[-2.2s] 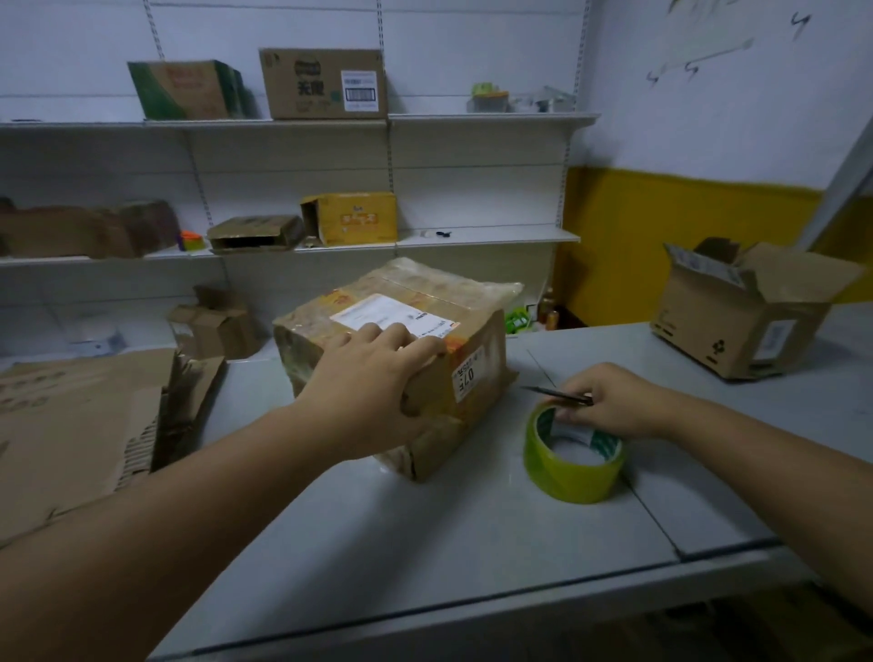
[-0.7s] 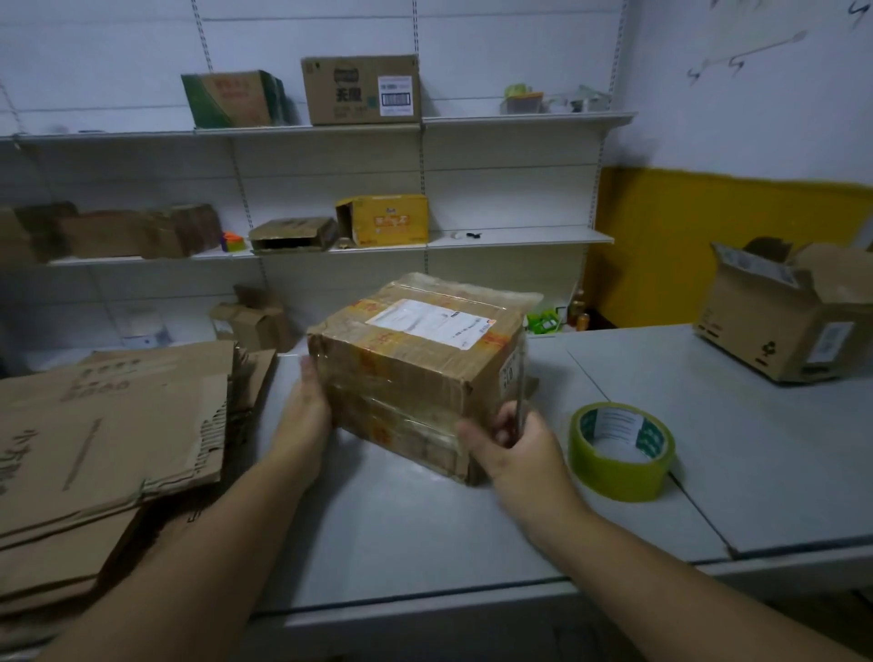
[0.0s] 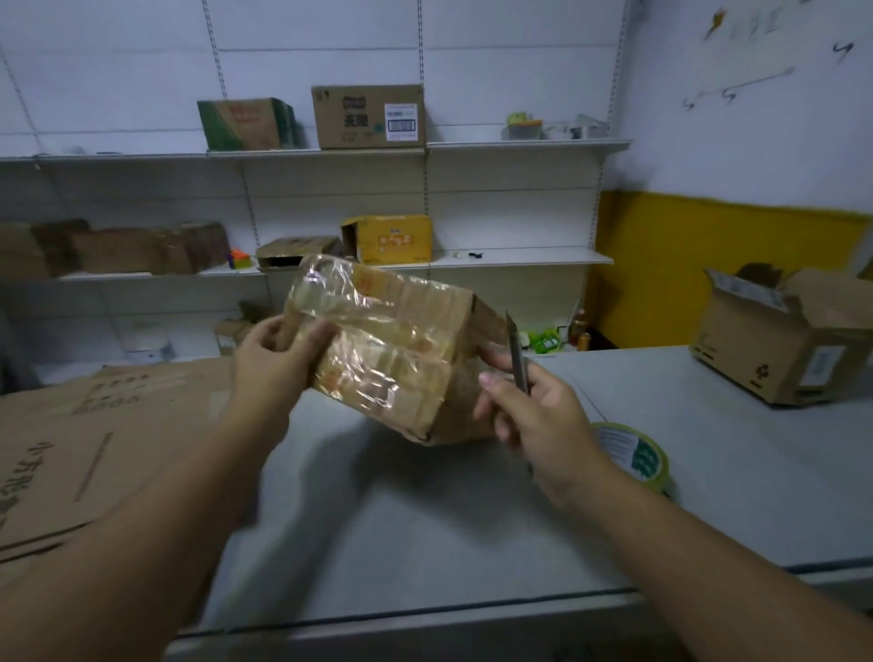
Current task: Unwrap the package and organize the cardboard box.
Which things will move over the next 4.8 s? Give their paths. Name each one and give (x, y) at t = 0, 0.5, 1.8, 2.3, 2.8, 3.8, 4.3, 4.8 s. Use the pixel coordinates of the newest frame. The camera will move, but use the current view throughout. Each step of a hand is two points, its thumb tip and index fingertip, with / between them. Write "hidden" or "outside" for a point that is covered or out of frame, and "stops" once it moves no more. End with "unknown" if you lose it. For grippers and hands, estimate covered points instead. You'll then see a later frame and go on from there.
taped brown cardboard box: (398, 349) (371, 389) (394, 388) (402, 378) (402, 380) (427, 438) (433, 429) (440, 432)
slim metal utility knife: (518, 369) (506, 342) (466, 302) (481, 284) (478, 289) (512, 391) (573, 338) (657, 440)
left hand: (331, 325)/(301, 315) (369, 252)/(356, 249) (382, 488)/(394, 490) (364, 456)/(399, 447) (434, 454)/(479, 449) (313, 467)/(319, 445) (426, 409)/(431, 376) (416, 410)/(429, 366)
right hand: (479, 377)/(475, 364) (453, 367)/(469, 295) (429, 316)/(433, 276) (442, 302)/(447, 274) (440, 305)/(447, 276) (467, 385)/(459, 359) (562, 330)/(535, 342) (657, 446)/(652, 444)

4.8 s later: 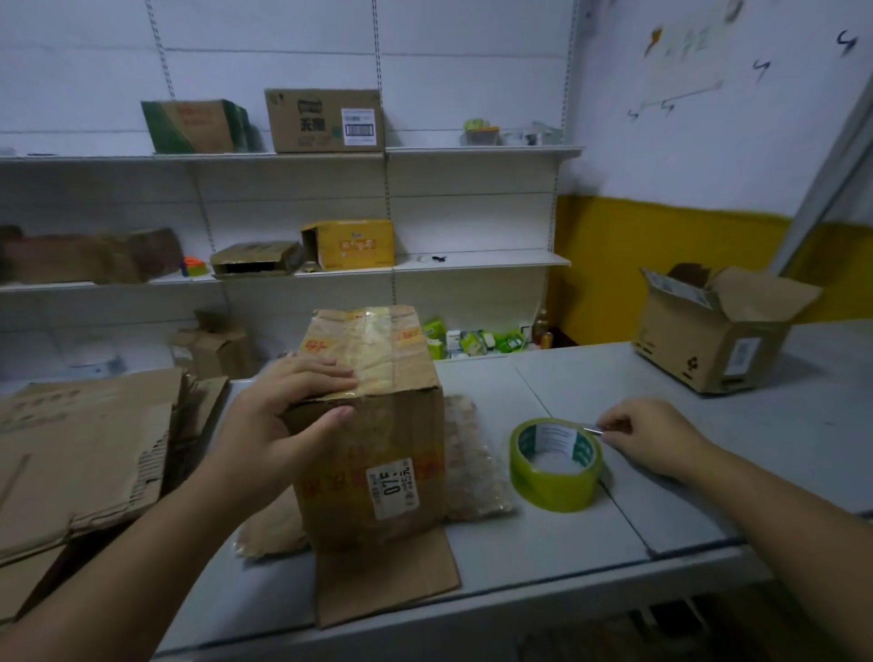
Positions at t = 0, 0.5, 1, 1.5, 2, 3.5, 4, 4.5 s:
taped brown cardboard box: (371, 434) (373, 434) (371, 434) (347, 428) stops
yellow-green tape roll: (555, 464) (553, 467) (554, 468) (454, 572) (457, 613) (491, 521) (510, 425) (521, 364)
slim metal utility knife: (597, 431) (607, 435) (622, 441) stops
left hand: (347, 413)/(362, 369) (347, 410)/(365, 372) (364, 411)/(371, 356) (376, 495)/(392, 481) (369, 496)/(383, 516) (309, 321)/(331, 346) (234, 348)/(270, 369) (266, 365)/(292, 360)
right hand: (597, 436)/(592, 435) (527, 444)/(505, 426) (504, 418)/(478, 421) (411, 494)/(376, 506) (398, 540)/(382, 555) (434, 455)/(380, 461) unknown

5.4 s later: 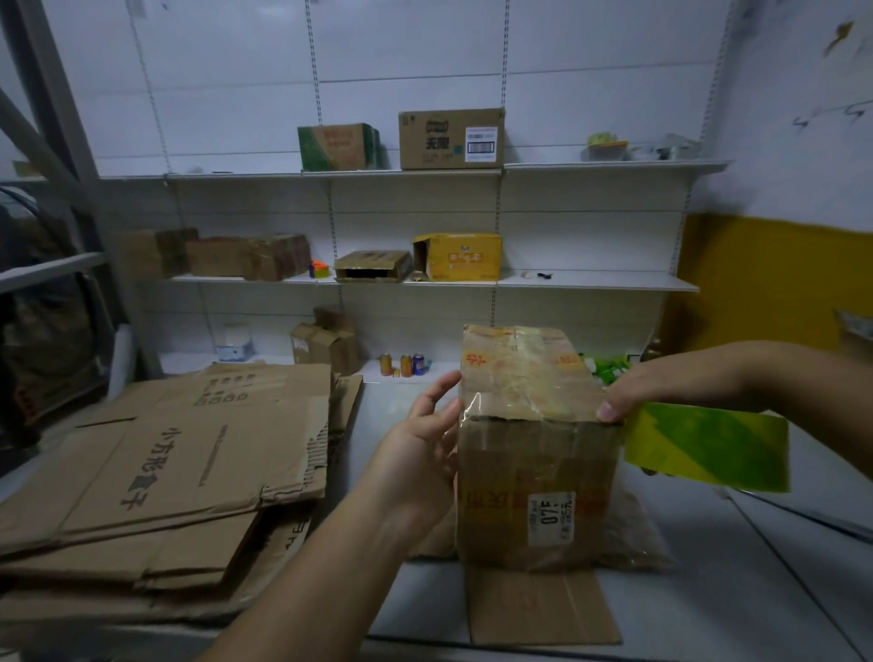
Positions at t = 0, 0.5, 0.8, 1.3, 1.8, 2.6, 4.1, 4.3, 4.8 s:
taped brown cardboard box: (532, 453) (532, 449) (532, 447) (540, 446) (537, 446) (546, 460) (568, 468) (550, 463) (550, 463)
yellow-green tape roll: (707, 445) (707, 436) (701, 427) (714, 435) (710, 450) (738, 516) (771, 536) stops
slim metal utility knife: (813, 520) (813, 520) (813, 520) (813, 520) (813, 520) (813, 520) (655, 488) (638, 500) (595, 514)
left hand: (470, 400)/(474, 369) (517, 422)/(523, 395) (523, 421)/(523, 398) (624, 424)/(615, 352) (611, 427)/(594, 391) (598, 438)/(582, 401) (611, 448)/(622, 374) (597, 432)/(589, 400) (594, 427)/(582, 403)
right hand: (594, 428)/(590, 416) (594, 412)/(590, 422) (578, 413)/(578, 411) (585, 404)/(581, 415) (597, 415)/(586, 436) (747, 541)/(785, 563) (622, 496)/(598, 492) (620, 496)/(601, 444) (572, 571)/(564, 518)

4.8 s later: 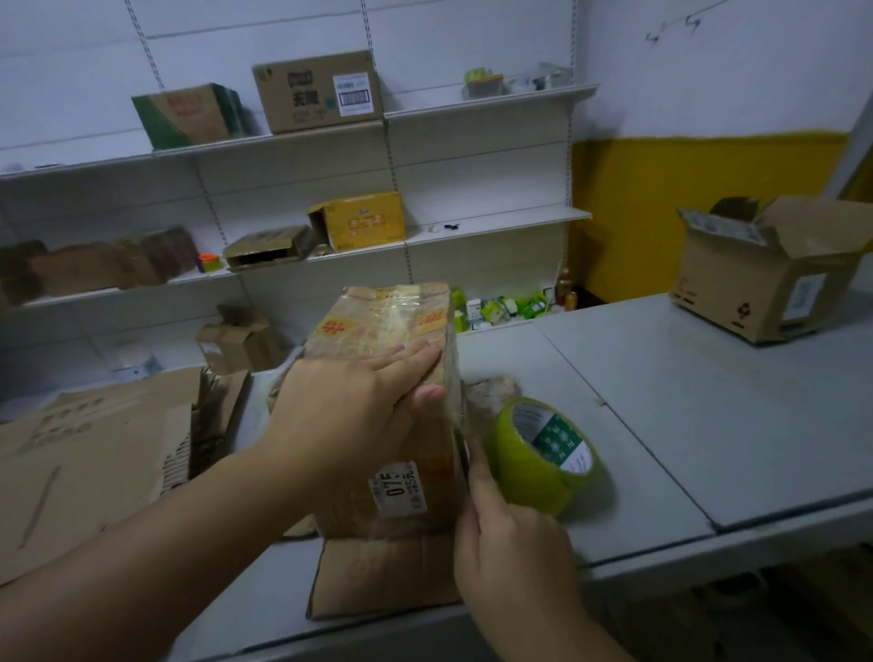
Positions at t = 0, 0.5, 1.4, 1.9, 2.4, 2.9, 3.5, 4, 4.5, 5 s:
yellow-green tape roll: (540, 457) (540, 457) (540, 457) (540, 457) (577, 403) (577, 394) (571, 388) (556, 398) (582, 388) (620, 389)
slim metal utility knife: (464, 457) (475, 438) (532, 400) (491, 405) (546, 427) (536, 426) (547, 390) (575, 359) (623, 370) (650, 335)
left hand: (438, 373)/(437, 349) (438, 368)/(434, 345) (435, 375)/(436, 344) (437, 364)/(438, 343) (436, 369)/(438, 341) (437, 369)/(436, 341) (435, 374)/(437, 337) (435, 373)/(434, 341) (439, 375)/(436, 341) (437, 377)/(413, 359)
right hand: (453, 517)/(447, 467) (473, 417)/(441, 400) (501, 401)/(494, 387) (465, 411)/(466, 424) (516, 442)/(521, 425) (527, 427)/(515, 404) (528, 392)/(527, 387) (548, 364)/(545, 354) (588, 381)/(611, 398) (595, 322)/(586, 338)

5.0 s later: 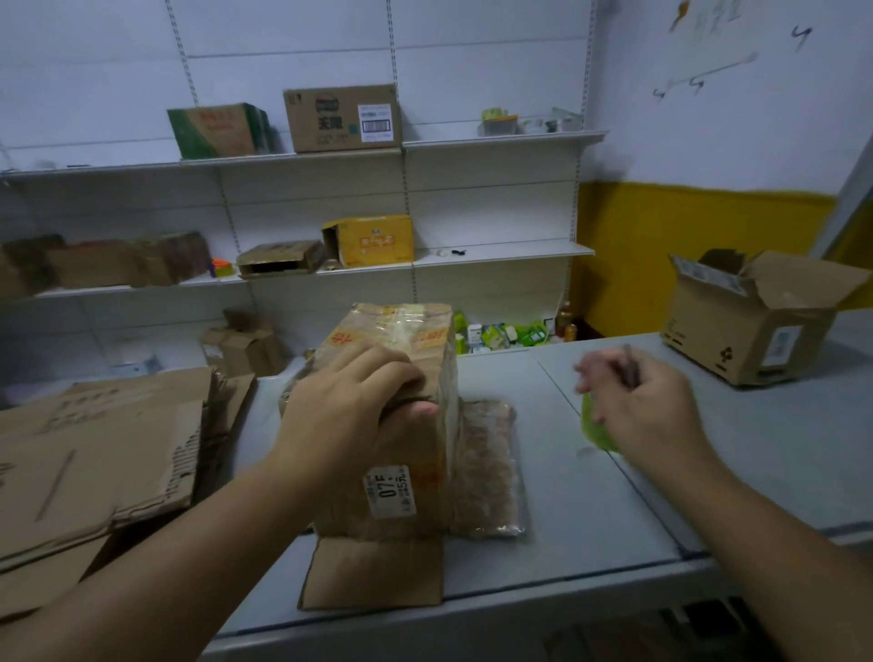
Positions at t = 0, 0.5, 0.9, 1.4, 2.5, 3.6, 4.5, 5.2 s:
taped brown cardboard box: (386, 430) (368, 430) (370, 426) (381, 417) (386, 390) (411, 403) stops
slim metal utility knife: (630, 369) (433, 379) (441, 369) (429, 370) (546, 330) (508, 364) (592, 382) (698, 425)
left hand: (437, 389)/(416, 373) (273, 354)/(333, 339) (299, 357)/(327, 336) (302, 362)/(333, 356) (228, 314)/(275, 365) (393, 441)/(379, 347) (375, 365)/(392, 351) (599, 435)/(576, 422)
right hand: (582, 353)/(573, 367) (434, 354)/(402, 360) (447, 355)/(408, 366) (443, 366)/(413, 354) (527, 289)/(521, 269) (470, 349)/(490, 381) (564, 366)/(563, 390) (698, 429)/(691, 429)

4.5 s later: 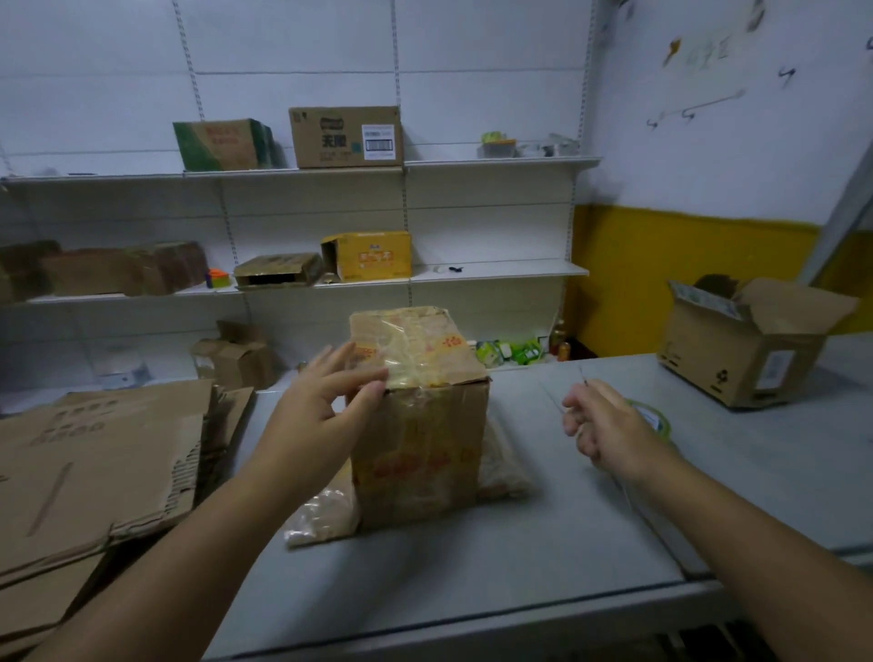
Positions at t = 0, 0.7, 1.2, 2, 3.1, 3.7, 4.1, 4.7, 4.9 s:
yellow-green tape roll: (652, 426) (652, 426) (634, 432) (584, 404) (515, 528) (582, 501) (599, 432) (631, 370) (596, 380)
slim metal utility knife: (595, 403) (695, 446) (744, 483) stops
left hand: (382, 382)/(399, 368) (598, 454)/(574, 441) (582, 455)/(583, 465) (454, 344)/(452, 371) (333, 389)/(326, 435) (345, 348)/(340, 379) (276, 380)/(281, 415) (326, 392)/(334, 405) (327, 393)/(335, 406)
right hand: (565, 385)/(564, 410) (693, 449)/(687, 449) (637, 446)/(637, 412) (515, 427)/(476, 335) (480, 486)/(457, 459) (518, 383)/(432, 456) (571, 412)/(564, 400) (602, 383)/(578, 371) (586, 385)/(553, 388)

